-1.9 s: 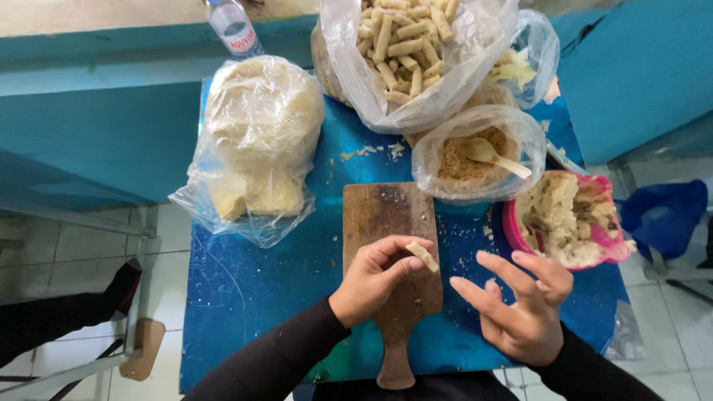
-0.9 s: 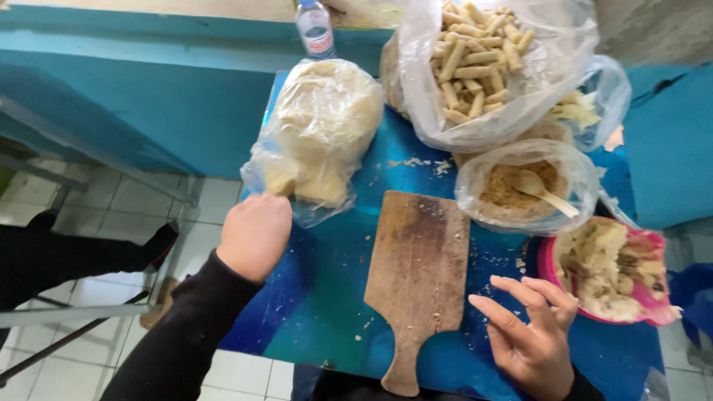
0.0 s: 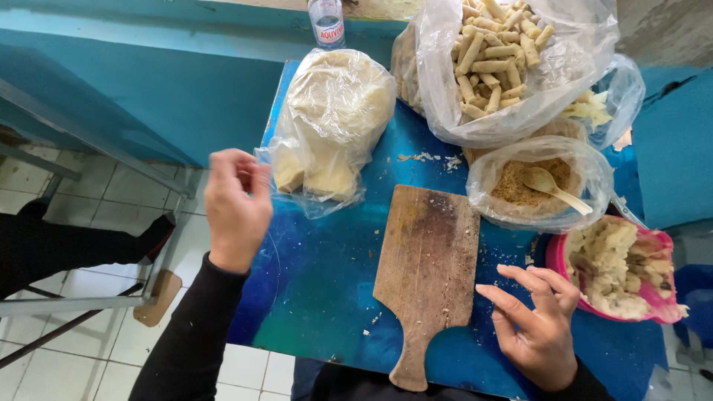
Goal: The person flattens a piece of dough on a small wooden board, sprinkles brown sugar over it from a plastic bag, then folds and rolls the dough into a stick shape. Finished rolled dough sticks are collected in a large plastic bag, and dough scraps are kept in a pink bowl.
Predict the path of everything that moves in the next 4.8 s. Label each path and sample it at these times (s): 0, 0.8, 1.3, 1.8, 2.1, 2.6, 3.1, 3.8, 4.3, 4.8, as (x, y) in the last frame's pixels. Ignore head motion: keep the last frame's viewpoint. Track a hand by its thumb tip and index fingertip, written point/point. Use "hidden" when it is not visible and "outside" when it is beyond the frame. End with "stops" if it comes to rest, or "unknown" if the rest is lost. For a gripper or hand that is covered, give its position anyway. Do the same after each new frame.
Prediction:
stack of dough wrappers: (287, 172) (288, 157) (290, 168) (286, 165) (277, 167) (284, 180) (394, 275) (424, 243) (425, 229) (422, 233)
left hand: (263, 172)/(258, 175) (289, 183)/(296, 167) (283, 171)/(284, 166) (264, 154)/(265, 152) (249, 154)/(248, 152) (270, 185)/(270, 178) (380, 247)/(386, 247) (391, 210)/(412, 208) (407, 243)/(434, 219) (410, 239)/(425, 215)
right hand: (496, 307)/(483, 291) (495, 309)/(482, 292) (459, 336)/(438, 317) (420, 376)/(397, 322) (434, 383)/(411, 326) (455, 312)/(436, 280) (435, 249)/(428, 227) (444, 234)/(440, 226) (425, 252)/(427, 241) (454, 221)/(443, 222)

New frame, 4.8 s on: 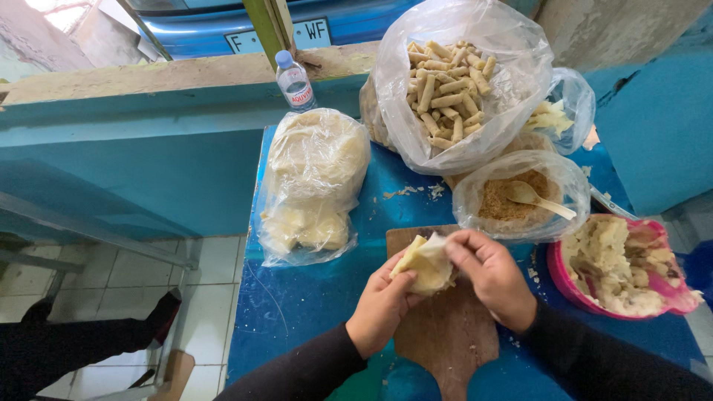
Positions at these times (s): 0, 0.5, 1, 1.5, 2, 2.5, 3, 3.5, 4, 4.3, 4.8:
stack of dough wrappers: (421, 265) (378, 242) (388, 243) (387, 242) (388, 241) (393, 243) (396, 241) (398, 242) (422, 258) (419, 262) (386, 243)
thin dough sheet: (438, 253) (429, 246) (417, 266) (420, 271) (424, 265) (426, 267) (430, 269) (424, 273) (418, 275) (415, 276) (408, 278)
left hand: (412, 272)/(422, 245) (371, 258)/(368, 228) (377, 267)/(374, 224) (379, 265)/(373, 224) (380, 263)/(374, 222) (383, 263)/(379, 223) (386, 262)/(381, 219) (389, 262)/(383, 220) (418, 288)/(415, 237) (411, 275)/(416, 239) (377, 257)/(373, 227)
right hand: (451, 246)/(441, 249) (436, 272)/(433, 260) (423, 290)/(423, 273) (441, 260)/(440, 247) (451, 258)/(457, 258) (452, 272)/(454, 263) (468, 276)/(453, 258) (449, 287)/(442, 271) (436, 283)/(434, 273) (455, 256)/(446, 257) (446, 285)/(443, 272)

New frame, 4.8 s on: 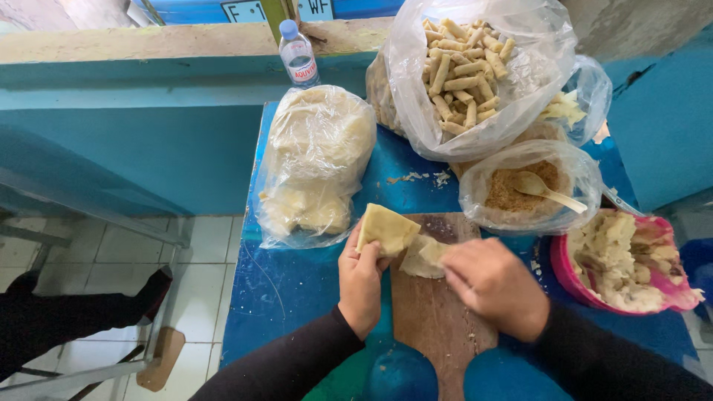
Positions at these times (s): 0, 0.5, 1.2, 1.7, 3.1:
stack of dough wrappers: (387, 229) (390, 230) (428, 249) (422, 252) (432, 254)
thin dough sheet: hidden hidden hidden (463, 226) (438, 295)
left hand: (376, 243)/(374, 212) (381, 244)/(378, 213) (419, 284)/(424, 227) (405, 265)/(414, 227) (421, 290)/(427, 231)
right hand: (446, 274)/(443, 261) (433, 295)/(432, 283) (437, 277)/(435, 264) (499, 223)/(489, 221) (443, 286)/(440, 271)

